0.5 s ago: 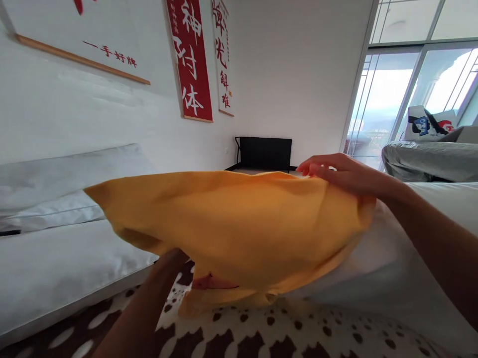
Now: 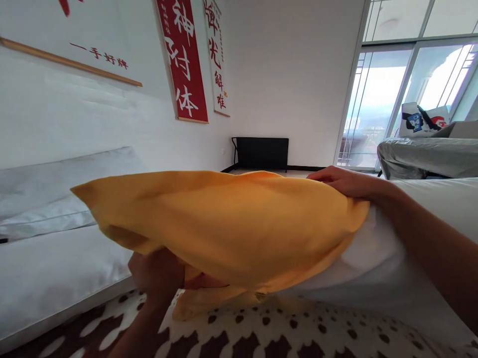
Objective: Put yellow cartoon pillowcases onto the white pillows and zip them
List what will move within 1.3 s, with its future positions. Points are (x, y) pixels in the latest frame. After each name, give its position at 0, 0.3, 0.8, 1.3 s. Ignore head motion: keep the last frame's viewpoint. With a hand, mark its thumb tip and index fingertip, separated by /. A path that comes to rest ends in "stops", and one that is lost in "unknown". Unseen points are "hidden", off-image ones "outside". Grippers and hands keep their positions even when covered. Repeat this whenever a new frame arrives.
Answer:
yellow rabbit-print pillowcase: (232, 229) (237, 230) (246, 222) (245, 224)
right hand: (314, 191)/(304, 197) (313, 189)/(303, 194) (326, 158)/(337, 171) (341, 169)/(351, 179)

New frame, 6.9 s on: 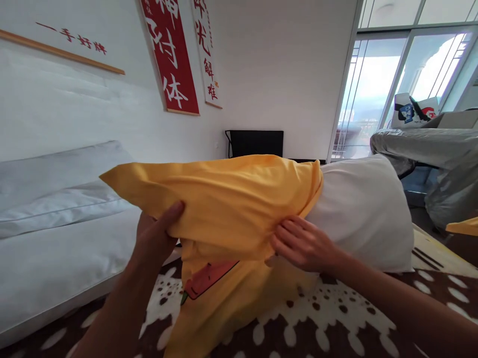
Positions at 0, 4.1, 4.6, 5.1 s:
yellow rabbit-print pillowcase: (228, 219) (286, 224) (297, 199) (283, 196)
white pillow: (351, 214) (408, 332) (342, 290) (275, 253)
left hand: (185, 201)/(180, 192) (295, 261)/(311, 254) unknown

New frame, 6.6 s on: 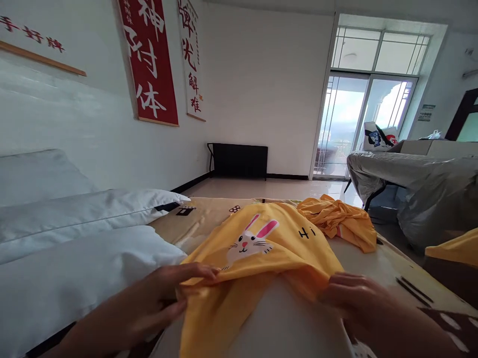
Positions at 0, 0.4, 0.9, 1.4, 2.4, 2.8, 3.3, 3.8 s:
yellow rabbit-print pillowcase: (261, 251) (261, 246) (260, 257) (264, 263) stops
left hand: (187, 301)/(208, 276) (254, 316)/(255, 273) (211, 295)/(216, 313) (221, 270)/(227, 258) (220, 238)/(222, 242) (221, 250)/(219, 261) (226, 250)/(224, 262) (233, 251)/(225, 271)
right hand: (347, 314)/(327, 321) (300, 276)/(304, 274) (315, 291)/(307, 296) (312, 247)/(310, 248) (314, 240)/(313, 247) (302, 246)/(306, 258) (305, 250)/(297, 249) (302, 248)/(306, 263)

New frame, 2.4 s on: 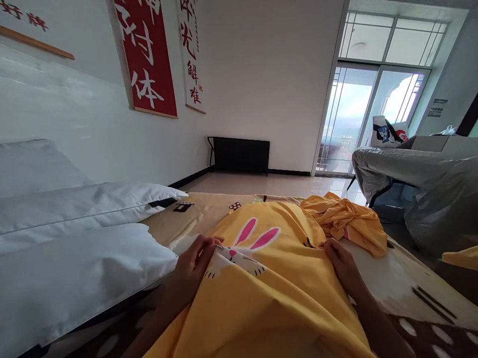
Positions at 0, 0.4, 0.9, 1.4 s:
left hand: (216, 243)/(218, 247) (217, 256)/(215, 268) (224, 256)/(221, 269) (231, 259)/(221, 280)
right hand: (324, 245)/(322, 252) (309, 252)/(314, 265) (314, 258)/(305, 257) (310, 256)/(315, 273)

